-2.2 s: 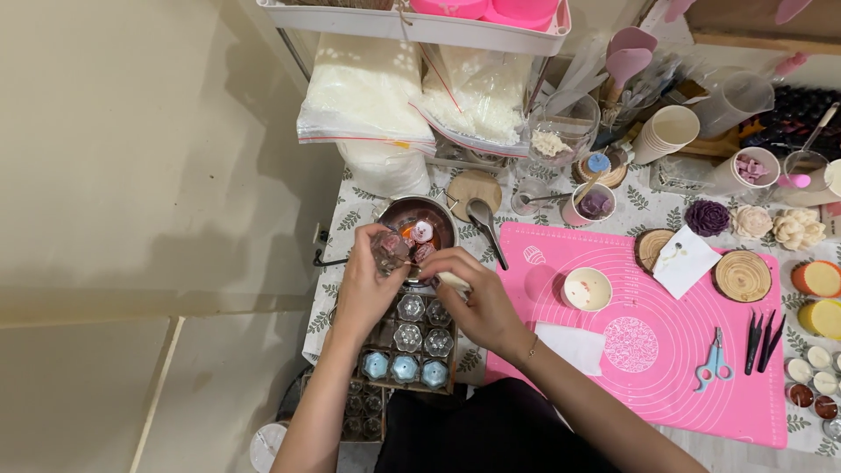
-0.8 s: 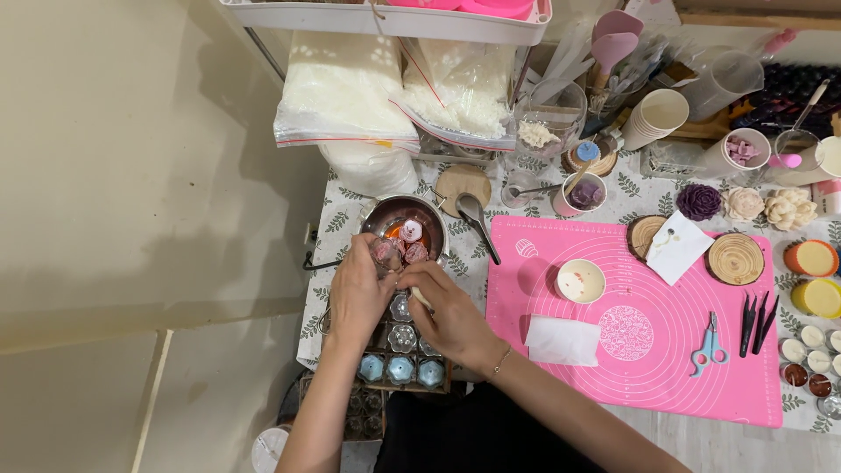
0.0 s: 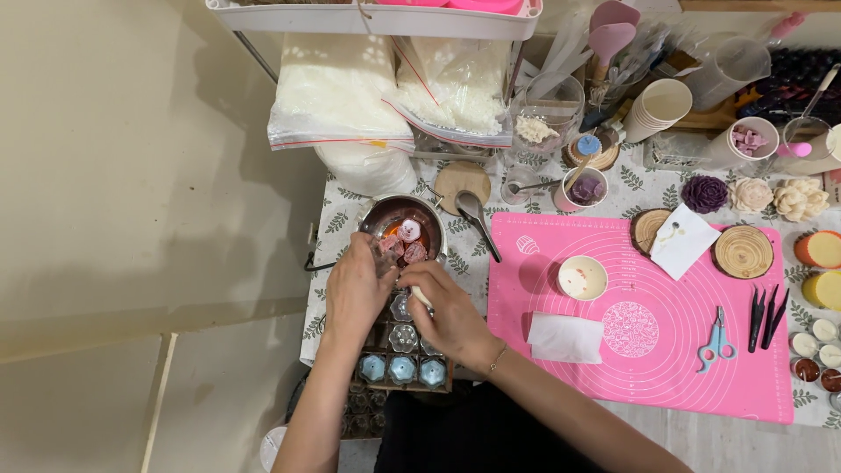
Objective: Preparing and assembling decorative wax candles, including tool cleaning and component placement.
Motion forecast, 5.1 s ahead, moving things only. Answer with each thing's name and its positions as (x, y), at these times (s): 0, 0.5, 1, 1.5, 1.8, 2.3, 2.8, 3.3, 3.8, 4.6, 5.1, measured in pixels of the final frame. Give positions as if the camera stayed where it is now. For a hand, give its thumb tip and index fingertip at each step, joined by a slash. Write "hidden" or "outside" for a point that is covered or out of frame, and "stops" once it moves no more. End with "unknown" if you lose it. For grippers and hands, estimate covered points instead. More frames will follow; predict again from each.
gold spoon with white handle: (411, 286) (441, 264) (453, 283) (419, 292) (421, 292) (424, 291) (431, 279) (450, 266) (450, 271) (421, 292) (430, 283)
clear plastic candle mold: (382, 256) (369, 263) (379, 264) (385, 262) (387, 261) (391, 260) (375, 257) (357, 267) (365, 268) (379, 274) (363, 275)
left hand: (392, 271)/(369, 244) (388, 276)/(362, 241) (393, 280)/(370, 242) (397, 277)/(371, 240) (398, 278)/(370, 240) (400, 276)/(380, 236) (385, 270)/(363, 240) (375, 277)/(344, 247) (386, 281)/(361, 243) (394, 292)/(381, 248) (379, 291)/(360, 255)
right hand: (413, 298)/(405, 284) (447, 274)/(437, 262) (460, 296)/(442, 284) (431, 312)/(417, 296) (433, 310)/(419, 296) (436, 308)/(421, 295) (433, 294)/(425, 280) (463, 283)/(446, 256) (458, 283)/(442, 264) (428, 308)/(413, 294) (437, 297)/(427, 278)

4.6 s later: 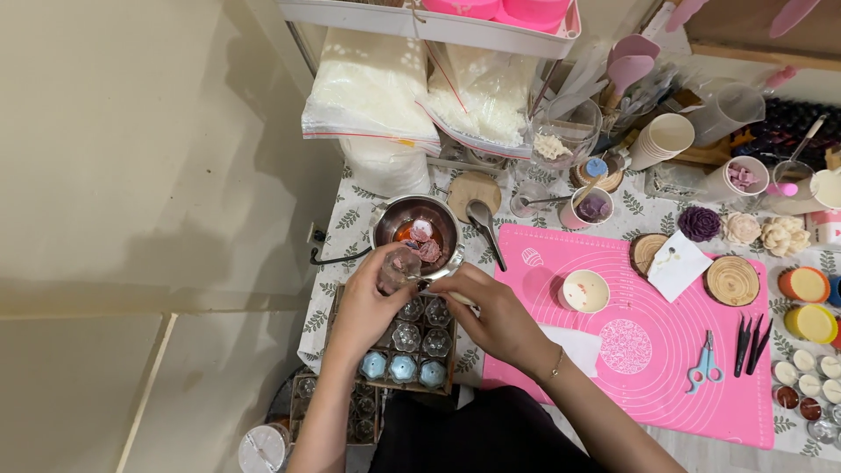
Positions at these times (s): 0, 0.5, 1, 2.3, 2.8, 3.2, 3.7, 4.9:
gold spoon with white handle: (440, 288) (447, 282) (456, 280) (618, 290) (639, 305) (702, 307) (673, 292) (657, 323)
clear plastic candle mold: (398, 269) (380, 270) (367, 289) (601, 336) (599, 350) (629, 347) (586, 336) (524, 338)
left hand: (411, 289)/(402, 245) (395, 287)/(379, 251) (390, 304)/(363, 266) (629, 378)/(601, 296) (626, 386)/(599, 314) (623, 370)/(617, 314) (561, 335)/(585, 315) (535, 355)/(526, 313)
right hand: (446, 304)/(433, 289) (453, 296)/(445, 277) (465, 300)/(458, 279) (631, 345)/(609, 333) (648, 346)/(630, 345) (672, 358)/(671, 336) (653, 353)/(643, 332) (673, 362)/(660, 328)

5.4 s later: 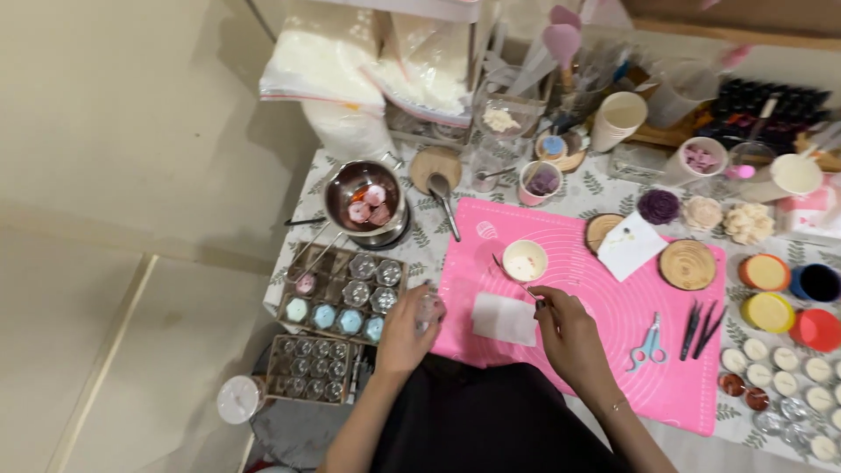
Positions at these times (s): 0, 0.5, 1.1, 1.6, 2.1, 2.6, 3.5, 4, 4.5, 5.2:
gold spoon with white handle: (522, 285) (462, 278) (477, 277) (459, 272) (448, 270) (464, 275) (474, 282) (501, 287) (522, 295) (508, 303)
clear plastic candle mold: (426, 310) (322, 289) (330, 276) (328, 288) (328, 288) (328, 288) (328, 288) (328, 288) hidden hidden
clear mold with pink wax: (305, 282) (305, 282) (305, 282) (305, 282) (299, 281) (291, 280) (265, 281) (406, 318) (440, 303) (440, 303)
left hand: (433, 319)/(422, 286) (334, 298)/(307, 279) (344, 271)/(318, 251) (308, 300)/(281, 280) (307, 294)/(281, 265) (301, 288)/(277, 266) (274, 289)/(277, 259) (417, 330)/(411, 300) (378, 307)/(358, 285) (358, 307)/(339, 283)
right hand: (541, 308)/(534, 288) (479, 292)/(473, 274) (482, 292)/(487, 271) (469, 294)/(470, 270) (459, 292)/(459, 267) (473, 300)/(475, 272) (479, 302)/(484, 284) (526, 296)/(519, 286) (548, 300)/(539, 292) (538, 304)/(526, 296)

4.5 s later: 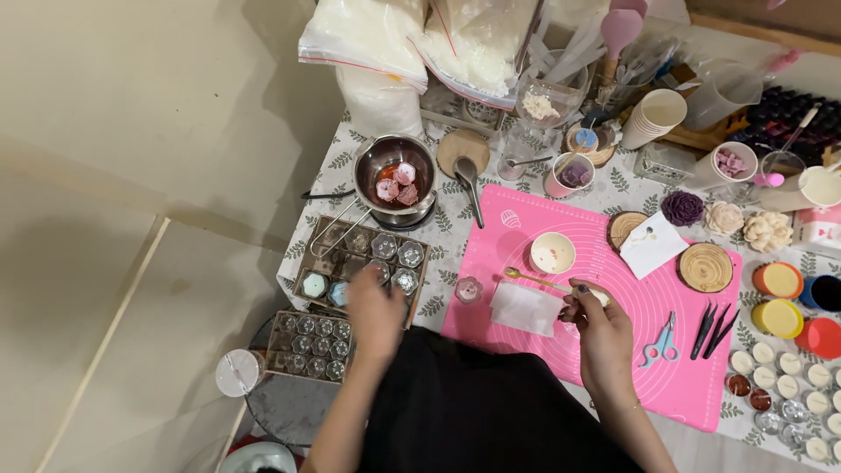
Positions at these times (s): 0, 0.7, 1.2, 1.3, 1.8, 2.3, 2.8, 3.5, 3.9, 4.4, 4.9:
gold spoon with white handle: (555, 285) (539, 293) (531, 286) (522, 284) (516, 250) (471, 218) (407, 211) (402, 205) (404, 203) (445, 189) (470, 190)
clear plastic candle mold: (378, 272) (378, 272) (378, 272) (378, 272) (378, 242) (379, 198) (368, 189) (377, 187) (380, 184) (369, 189) (367, 188)
left hand: (401, 289)/(382, 266) (379, 289)/(361, 263) (383, 289)/(361, 276) (382, 288)/(361, 274) (391, 264)/(370, 234) (391, 217)/(368, 179) (378, 208)/(357, 169) (381, 208)/(371, 168) (385, 204)/(375, 167) (375, 203)/(365, 174) (347, 188)/(368, 182)
right hand: (583, 292)/(571, 284) (571, 296)/(557, 287) (560, 287)/(546, 280) (552, 285)/(537, 279) (551, 253)/(537, 250) (487, 228)/(482, 218) (410, 219)/(412, 210) (403, 215)/(406, 206) (402, 208)/(408, 200) (448, 189)/(443, 185) (477, 191)/(470, 188)

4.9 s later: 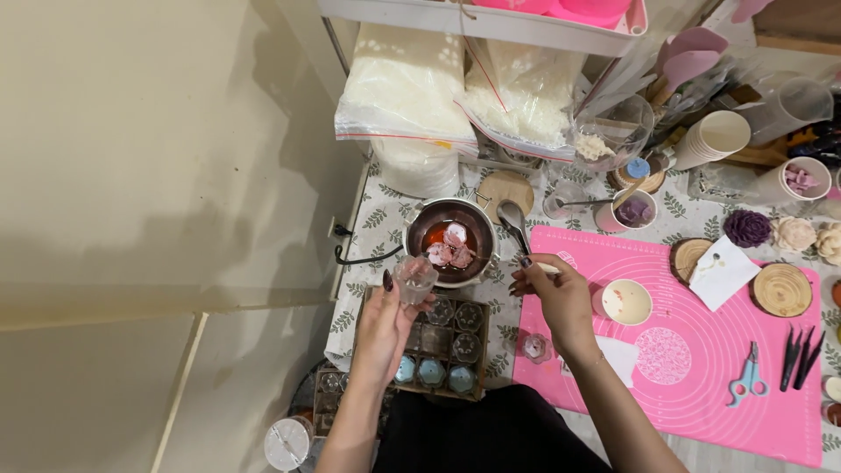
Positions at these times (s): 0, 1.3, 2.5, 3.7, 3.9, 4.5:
gold spoon with white handle: (523, 263) (485, 297) (484, 303) (498, 295) (508, 279) (512, 255)
clear plastic candle mold: (415, 279) (428, 279) (434, 278) (431, 283) (409, 297) (331, 354)
left hand: (396, 285)/(414, 269) (409, 281)/(420, 261) (414, 278)/(431, 267) (408, 275)/(435, 272) (388, 299)/(413, 279) (344, 373)/(322, 342)
right hand: (531, 265)/(522, 259) (496, 304)/(489, 294) (491, 309)/(490, 300) (502, 299)/(501, 289) (515, 288)/(510, 276) (530, 255)/(520, 253)

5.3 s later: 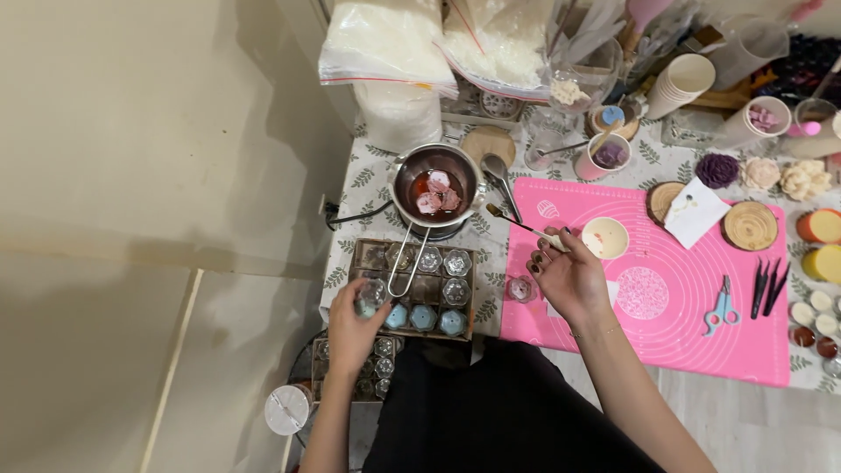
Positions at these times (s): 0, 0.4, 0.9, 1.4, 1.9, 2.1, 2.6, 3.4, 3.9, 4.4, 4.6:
gold spoon with white handle: (532, 230) (552, 247) (583, 262) (652, 268) (699, 263) (769, 258) (831, 317) outside outside outside outside
clear mold with pink wax: (520, 289) (520, 289) (520, 289) (517, 298) (567, 285) (633, 280) (704, 294) (740, 292) (768, 310) (752, 322) (745, 319)
clear plastic candle mold: (371, 296) (418, 292) stops
left hand: (388, 303)/(365, 279) (435, 306)/(409, 283) (509, 334)/(492, 304) (527, 306)/(512, 282) (591, 297)/(563, 267) (655, 298)/(635, 263) (733, 303)/(714, 267) (803, 302)/(766, 273) (818, 324)/(782, 297) (798, 327)/(768, 297) (787, 324)/(762, 293)
right hand: (566, 233)/(552, 233) (589, 255)/(577, 254) (616, 257)/(601, 261) (670, 269)/(660, 262) (752, 261)/(720, 255) (840, 259)/(801, 253) outside outside outside outside outside

